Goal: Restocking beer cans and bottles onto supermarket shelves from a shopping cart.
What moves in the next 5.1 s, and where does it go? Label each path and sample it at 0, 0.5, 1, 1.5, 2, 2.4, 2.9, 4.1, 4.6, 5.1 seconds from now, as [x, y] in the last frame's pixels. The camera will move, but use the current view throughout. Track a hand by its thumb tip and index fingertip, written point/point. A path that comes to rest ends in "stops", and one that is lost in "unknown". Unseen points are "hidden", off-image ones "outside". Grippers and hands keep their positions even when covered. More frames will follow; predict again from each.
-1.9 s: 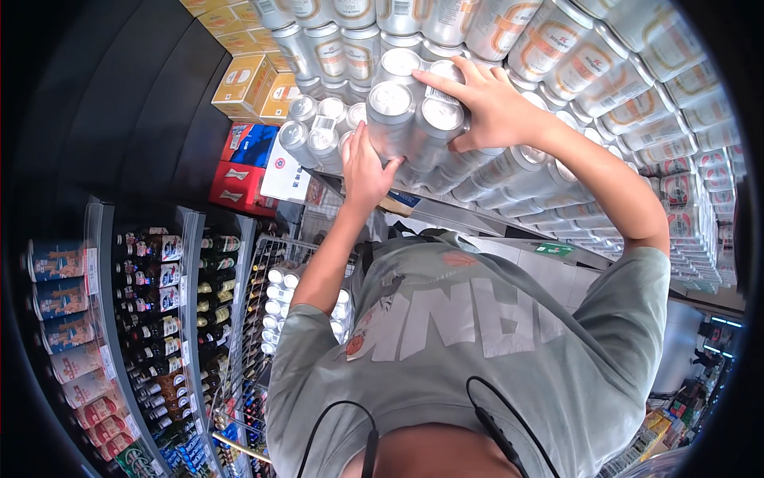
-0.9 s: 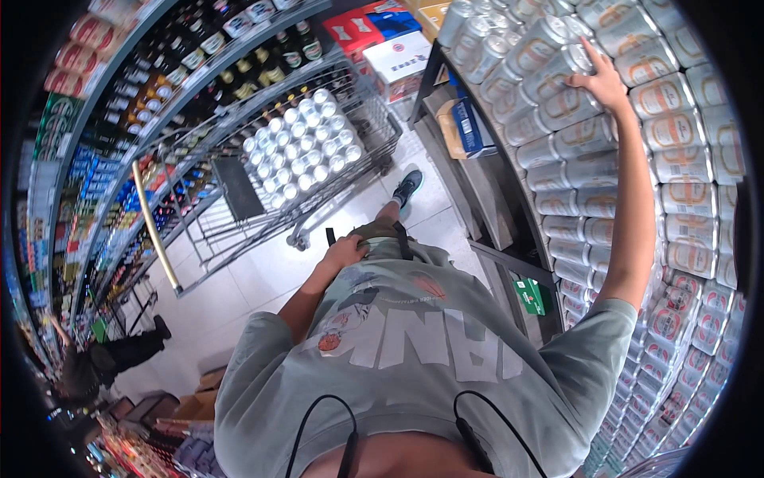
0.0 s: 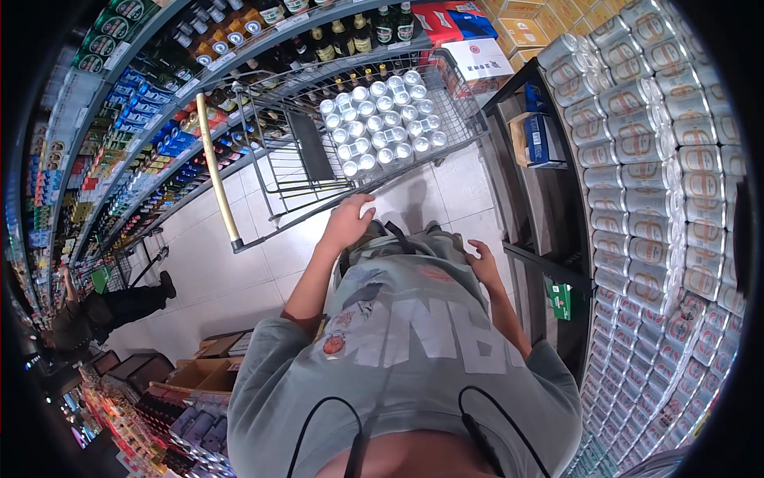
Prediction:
shrink-wrapped six-pack of silver beer cans: [424, 125] [424, 125] [423, 132] [426, 141] [432, 129] [437, 117] [437, 170] [608, 36] [615, 35] [610, 46]
left hand: [372, 211]/[371, 201] [369, 175]/[383, 172] [433, 146]/[440, 146] [434, 159]/[437, 156] [448, 149]/[449, 149] [433, 150]/[434, 151] [399, 165]/[396, 170] outside outside/[593, 1] [568, 2]/[574, 11]
right hand: [466, 255]/[469, 243] [451, 164]/[446, 154] [422, 119]/[416, 117] [420, 126]/[422, 127] [423, 115]/[426, 116] [448, 102]/[452, 105] [475, 192]/[470, 193] [650, 78]/[660, 99] [650, 54]/[657, 73] [646, 73]/[647, 80]

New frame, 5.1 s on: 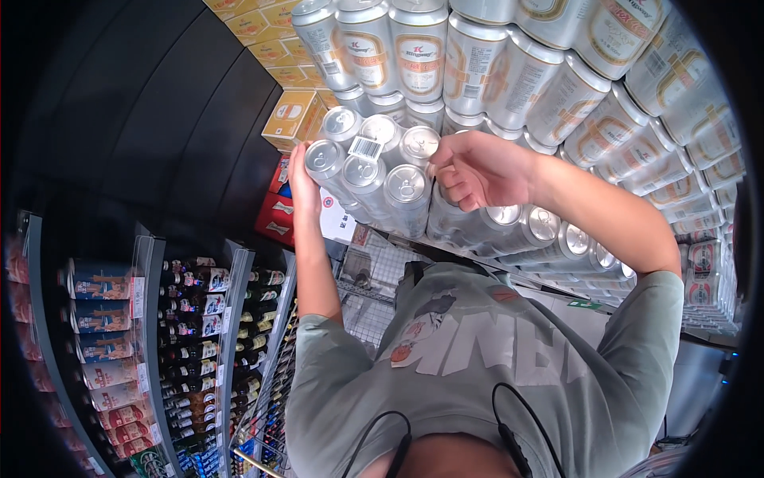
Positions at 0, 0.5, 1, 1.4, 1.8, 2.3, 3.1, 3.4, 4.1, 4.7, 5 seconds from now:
shrink-wrapped six-pack of silver beer cans: [370, 165] [371, 167] [366, 160] [362, 155] [355, 151] [370, 152] stops
wire shopping cart with yellow handle: [328, 323] [328, 323] [328, 323] [328, 323] [328, 323] [362, 418] [325, 436] [320, 433] [359, 427] [364, 408] [361, 408]
left hand: [298, 146]/[313, 142] [325, 196]/[338, 185] [328, 195]/[336, 180] [329, 196]/[334, 183] [368, 314]/[359, 309] [375, 366]/[373, 370] [397, 399]/[390, 392] [398, 401]/[393, 392] [393, 395]/[388, 392] [392, 401]/[381, 399] [393, 399]/[380, 395]
right hand: [430, 158]/[442, 167] [416, 219]/[377, 146] [418, 204]/[372, 141] [413, 207]/[373, 141] [405, 206]/[368, 135] [435, 269]/[398, 260] [412, 367]/[400, 360] [415, 354]/[406, 343] [515, 365]/[517, 355] [537, 411]/[533, 408] [532, 362]/[529, 360]

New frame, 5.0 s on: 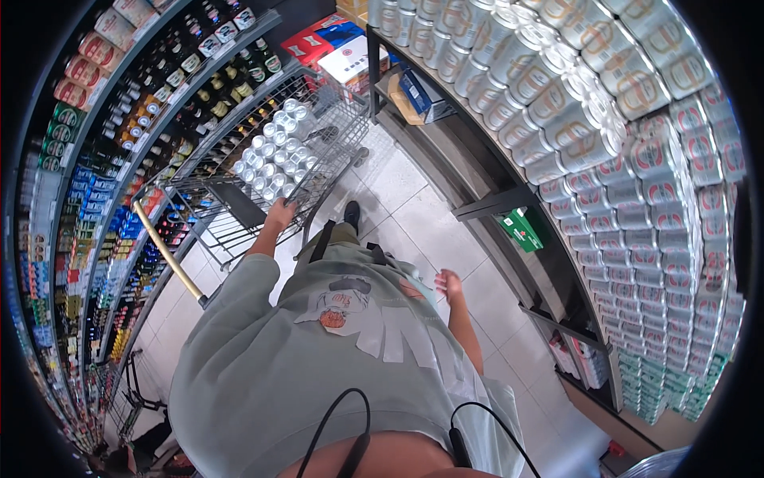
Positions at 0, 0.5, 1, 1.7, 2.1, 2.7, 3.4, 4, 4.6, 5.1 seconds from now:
shrink-wrapped six-pack of silver beer cans: [295, 161] [295, 161] [301, 175] [300, 171] [300, 162] [302, 111] [543, 19] [654, 89] stops
left hand: [294, 203]/[285, 200] [302, 160]/[285, 170] [313, 168]/[277, 186] [312, 164]/[273, 183] [311, 163]/[271, 170] [301, 144]/[269, 112] [530, 15]/outside [643, 93]/[683, 95] [637, 99]/[672, 107] [624, 89]/[669, 68]
right hand: [442, 271]/[439, 270] [454, 260]/[451, 259] [482, 257]/[481, 255] [480, 208]/[476, 212] [475, 206]/[471, 211] [443, 192]/[441, 192] [446, 97]/[420, 79] [573, 78]/[556, 53] [569, 82]/[560, 64] [553, 139]/[562, 126]

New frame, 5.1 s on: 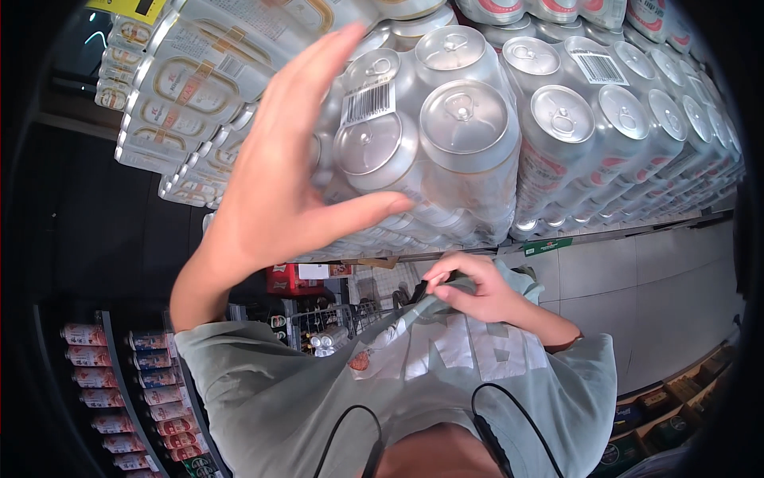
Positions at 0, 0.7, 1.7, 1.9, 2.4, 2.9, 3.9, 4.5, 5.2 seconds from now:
shrink-wrapped six-pack of silver beer cans: [400, 131] [410, 132] [397, 157] [397, 157] hidden hidden hidden hidden hidden
shrink-wrapped six-pack of silver beer cans: [329, 347] [329, 347] [329, 347] [329, 347] [329, 347] [329, 346] [336, 343] [297, 360] [214, 313]
wire shopping cart with yellow handle: [338, 323] [338, 323] [338, 323] [338, 323] [302, 444] [309, 419] [330, 404] [338, 413] [333, 392]
left hand: [386, 205]/[339, 39] [412, 234]/[375, 204] [386, 359]/[366, 347] [371, 404]/[354, 400] [355, 449]/[355, 459] [355, 455]/[356, 457] [351, 460]/[355, 461] [335, 453]/[327, 461] [286, 334]/[248, 311]
right hand: [436, 293]/[427, 272] [496, 226]/[530, 183] [430, 301]/[428, 294] [382, 348]/[380, 347] [343, 373]/[337, 371] [346, 331]/[327, 344] [340, 335]/[328, 348] [312, 348]/[288, 360] [243, 363]/[180, 319]

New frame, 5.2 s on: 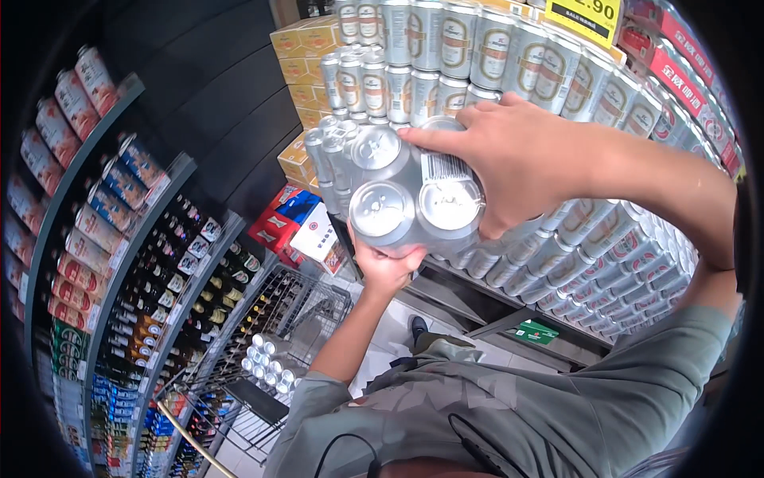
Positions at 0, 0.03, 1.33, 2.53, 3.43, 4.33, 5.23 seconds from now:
shrink-wrapped six-pack of silver beer cans: [442, 179] [447, 170] [500, 147] hidden hidden hidden [496, 153]
shrink-wrapped six-pack of silver beer cans: [278, 376] [278, 376] hidden [277, 379] [279, 378] [282, 377] [279, 341]
left hand: [419, 257]/[370, 215] [426, 241]/[380, 198] [459, 212]/[437, 174] [305, 389]/[287, 402] [315, 375]/[285, 392] [306, 383]/[282, 402] [279, 392]/[252, 346]
right hand: [490, 234]/[409, 148] [501, 215]/[425, 128] [531, 171]/[503, 109] [374, 220]/[356, 195] [481, 354]/[481, 354] [452, 363]/[453, 363] [330, 328]/[334, 339]

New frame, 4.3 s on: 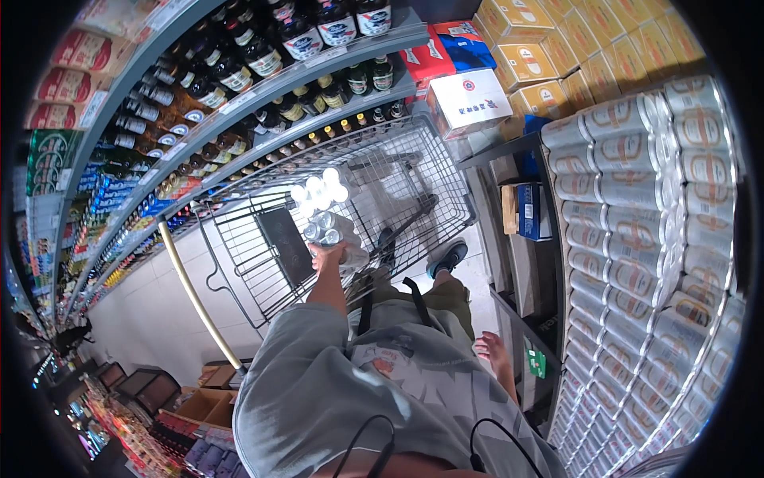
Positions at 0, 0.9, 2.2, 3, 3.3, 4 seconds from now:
shrink-wrapped six-pack of silver beer cans: [333, 237] [373, 261] [688, 352] [727, 282] [727, 276] [717, 273]
left hand: [347, 246]/[307, 245] [348, 308]/[350, 238] [645, 320]/[718, 283] [712, 229]/[738, 265] [710, 235]/[737, 262] [706, 227]/[738, 251]
right hand: [483, 338]/[481, 334] [446, 260]/[432, 260] [683, 394]/[684, 382] [723, 342]/[722, 329] [719, 344]/[719, 323] [679, 346]/[719, 303]

